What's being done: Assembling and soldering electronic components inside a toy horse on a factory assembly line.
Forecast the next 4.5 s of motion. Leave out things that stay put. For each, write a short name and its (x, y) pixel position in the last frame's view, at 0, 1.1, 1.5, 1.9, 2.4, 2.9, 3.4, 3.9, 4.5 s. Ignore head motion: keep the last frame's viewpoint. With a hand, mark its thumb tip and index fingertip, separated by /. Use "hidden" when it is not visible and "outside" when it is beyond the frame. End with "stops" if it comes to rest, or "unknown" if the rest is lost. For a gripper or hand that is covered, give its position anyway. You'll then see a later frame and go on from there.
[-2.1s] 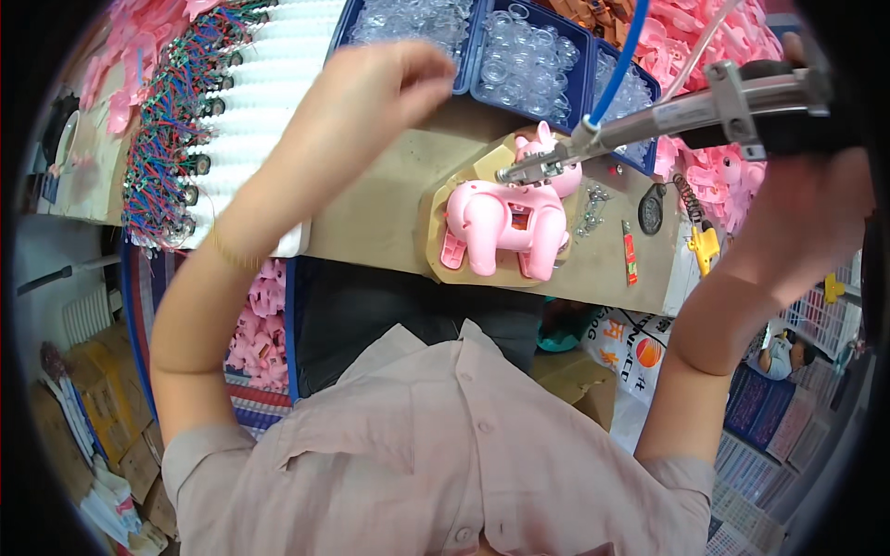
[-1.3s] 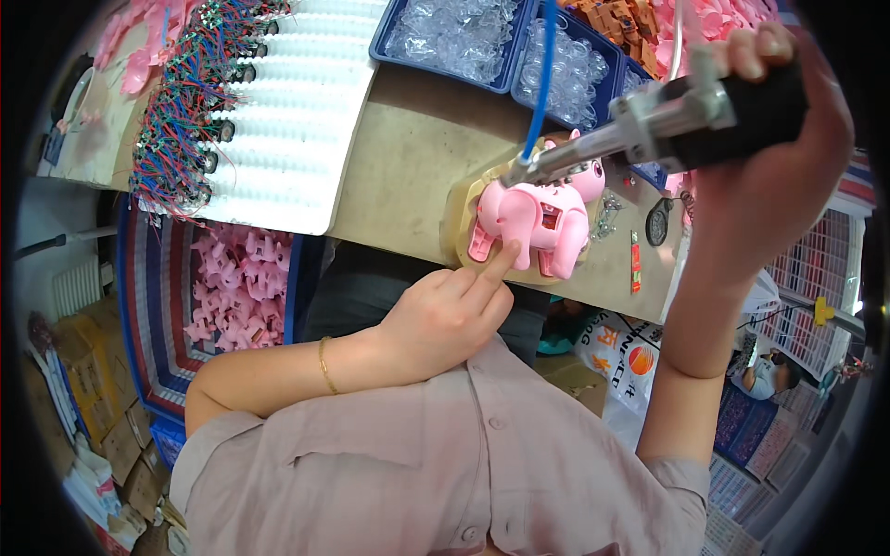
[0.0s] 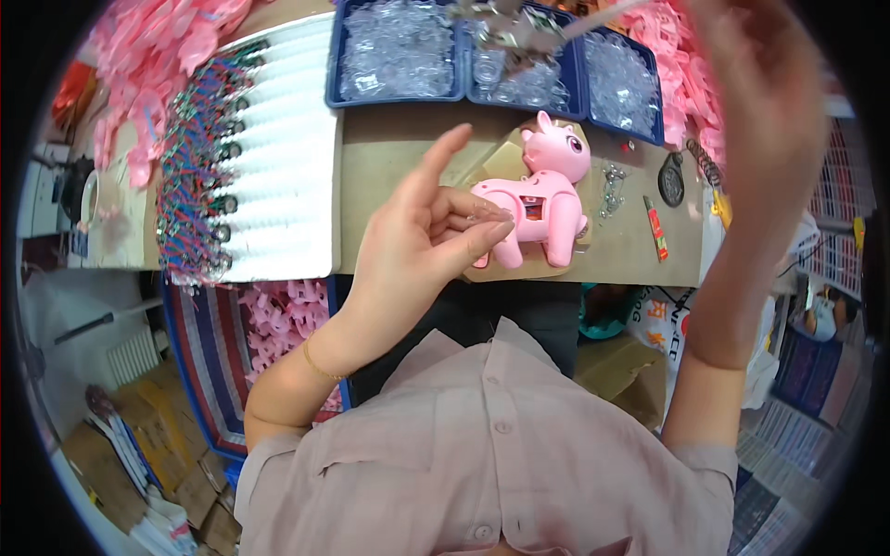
assembled pink toy horse: (535, 202) (541, 181) (547, 184) (488, 195) (479, 214) (470, 228) (494, 227) (521, 281) (484, 270)
clear plastic wheel: hidden hidden hidden (432, 136) (406, 189) (395, 205) (414, 205) (488, 357) hidden
left hand: (494, 228)/(462, 137) (503, 247)/(510, 198) (520, 243)/(536, 175) (453, 214)/(476, 192) (485, 255)/(489, 208) (489, 301)/(470, 234) (508, 320)/(493, 234) (494, 309)/(480, 261) (386, 281)/(505, 297)

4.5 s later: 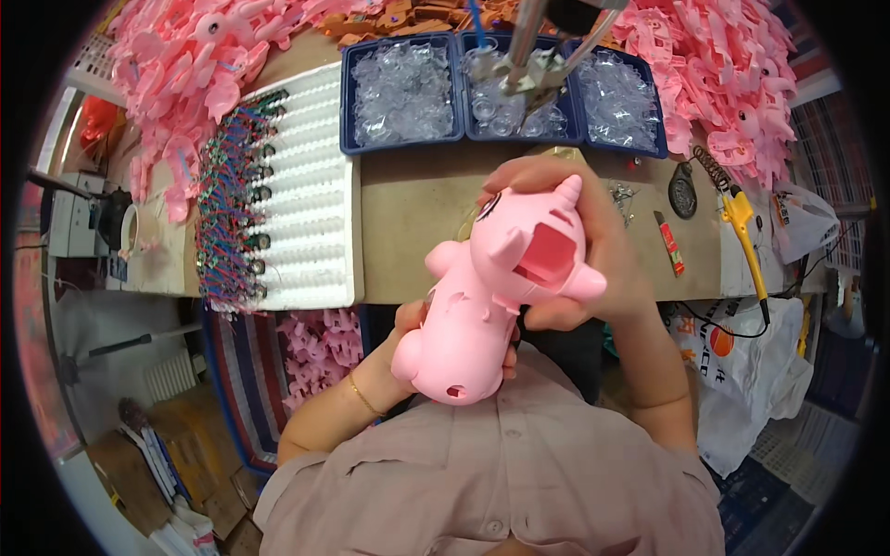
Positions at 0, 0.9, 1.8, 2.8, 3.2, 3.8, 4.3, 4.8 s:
assembled pink toy horse: (487, 292) (331, 364) (411, 398) (332, 435) (333, 431) (349, 398) hidden hidden
left hand: (402, 303)/(513, 317) (338, 397)/(348, 378) (389, 374)/(417, 392) (369, 505)/(279, 473) (349, 528)/(274, 472) (260, 393)/(278, 342) (371, 379)/(377, 368) (392, 158)/(394, 145)
right hand: (523, 353)/(507, 170) (615, 193)/(608, 171) (455, 393)/(428, 364) (387, 448)/(325, 378) (381, 432)/(334, 383) (394, 406)/(364, 367) (510, 423)/(592, 421) outside

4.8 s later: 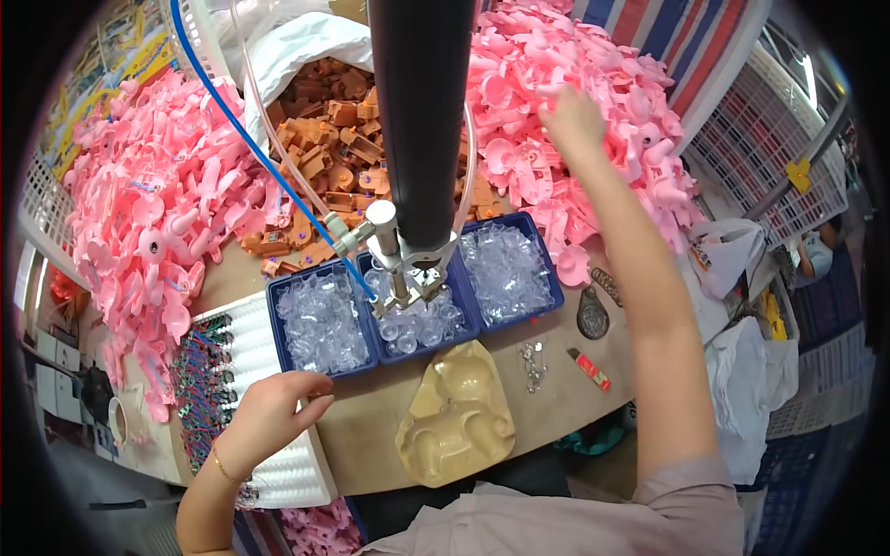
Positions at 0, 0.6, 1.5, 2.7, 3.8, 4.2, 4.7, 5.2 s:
orange motor gearbox: hidden hidden (368, 436) (451, 445) (439, 441) stops
wire harness with speaker: hidden hidden hidden hidden hidden (201, 456) (395, 456) (414, 458)
left hand: (327, 400)/(326, 384) (340, 237)/(334, 227) (358, 460)/(336, 417) (446, 465)/(433, 428) (208, 444)/(201, 446) (175, 449)/(173, 438) (362, 462)/(352, 446) (408, 467)/(409, 450)
right hand: (542, 108)/(556, 107) (537, 98)/(539, 107) (481, 452)/(458, 414) (485, 441)/(482, 415) (516, 399)/(502, 394) (506, 412)/(488, 409) (443, 463)/(435, 457) (418, 443)/(406, 435)

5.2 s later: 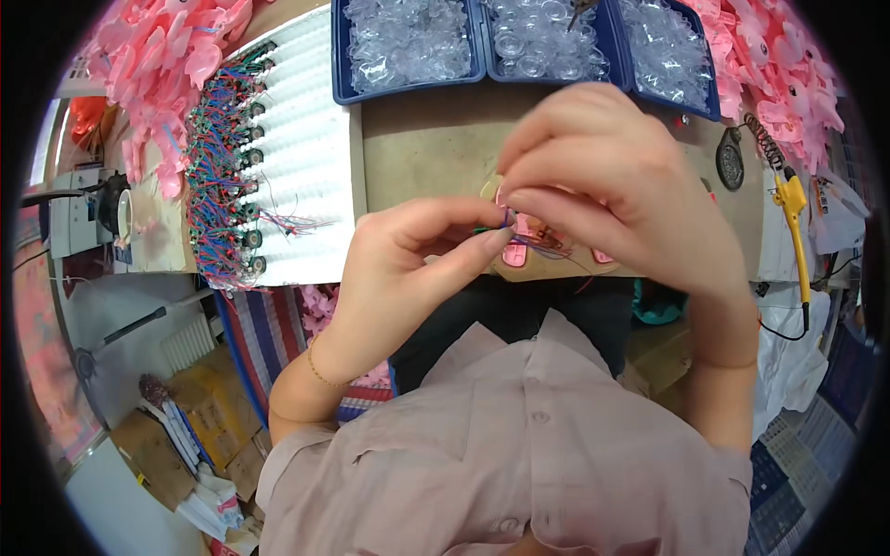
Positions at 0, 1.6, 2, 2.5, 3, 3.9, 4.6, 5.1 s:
wire harness with speaker: (512, 222) (528, 265) (526, 270) (490, 273) (342, 160) (502, 199) (499, 222) (494, 211)
yellow soldering gun: (790, 195) (790, 195) (790, 195) (790, 195) (790, 195) (760, 278) (726, 282) (714, 312)
left hand: (493, 240)/(500, 212) (493, 258)/(495, 239) (497, 263)/(506, 247) (493, 278)/(485, 264) (325, 198)/(324, 186) (517, 246)/(521, 235) (528, 258)/(535, 253) (535, 247)/(534, 240)
right hand: (533, 193)/(519, 172) (599, 231)/(596, 210) (534, 265)/(524, 230) (569, 206)/(570, 129) (601, 213)/(596, 170) (768, 315)/(782, 279) (737, 329)/(761, 277) (716, 374)/(758, 312)

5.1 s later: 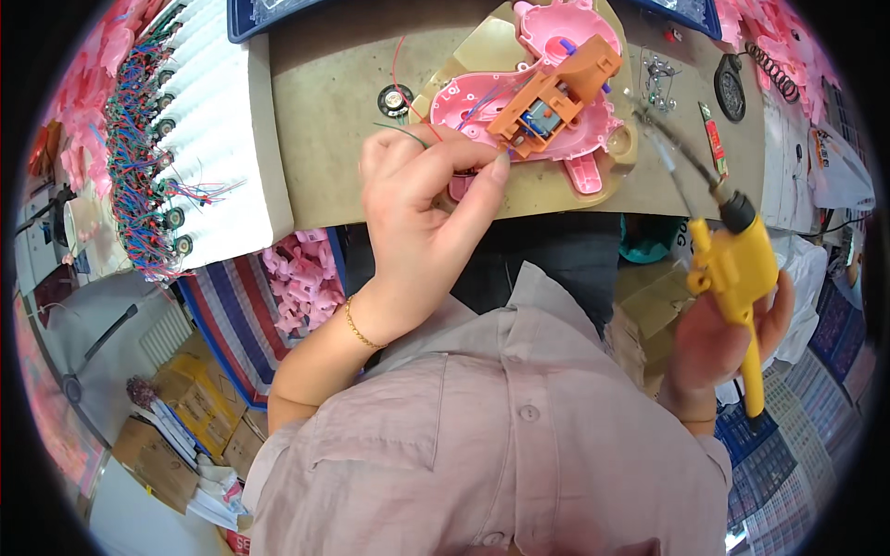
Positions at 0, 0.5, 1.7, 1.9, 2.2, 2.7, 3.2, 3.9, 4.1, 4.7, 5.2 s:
wire harness with speaker: (438, 132) (439, 131) (446, 125) (454, 116) (469, 111) (470, 105) (470, 104) (467, 140) (485, 132) (475, 153) (476, 128)
yellow soldering gun: (734, 264) (636, 301) (661, 289) (677, 275) (673, 265) (671, 259) (670, 263) (748, 237) (741, 243) (679, 280) (679, 276)
left hand: (497, 175)/(494, 166) (509, 164)/(499, 165) (497, 164)/(493, 160) (512, 164)/(504, 153) (510, 147)/(498, 148) (512, 147)/(503, 148) (512, 149)/(502, 146) (488, 168)/(515, 137) (497, 178)/(520, 149) (504, 168)/(501, 155) (492, 171)/(504, 154)
right hand: (735, 343)/(779, 267) (609, 362)/(667, 329) (683, 339)/(655, 259) (680, 336)/(692, 246) (656, 349)/(728, 289) (655, 347)/(725, 288) (652, 353)/(716, 290) (756, 310)/(779, 250) (747, 313)/(775, 251) (667, 373)/(742, 300) (659, 369)/(733, 299)

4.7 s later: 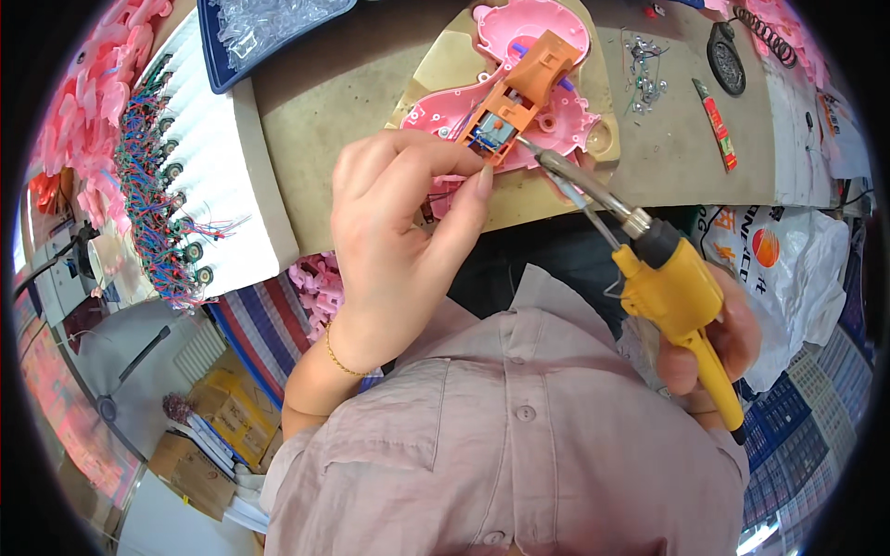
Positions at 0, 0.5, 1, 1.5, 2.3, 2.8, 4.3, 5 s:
orange motor gearbox: (517, 100) (517, 100) (517, 100) (517, 100) (537, 75) (494, 112) (482, 85) (485, 87)
wire harness with speaker: (445, 174) (444, 147) (441, 149) (440, 151) (385, 157) (429, 184) hidden hidden
yellow soldering gun: (670, 285) (671, 281) (649, 279) (628, 298) (761, 226) (784, 223) (671, 239) (717, 233)
left hand: (477, 184)/(470, 173) (468, 188)/(472, 172) (468, 187)/(471, 173) (466, 186)/(468, 173) (520, 182)/(548, 147) (498, 70)/(505, 52) (515, 140)/(502, 134) (514, 142)/(499, 136)
right hand: (665, 382)/(744, 303) (656, 377)/(732, 303) (642, 366)/(711, 303) (629, 357)/(640, 276) (771, 292)/(800, 239) (793, 271)/(808, 236) (670, 324)/(721, 268) (727, 303)/(763, 231)

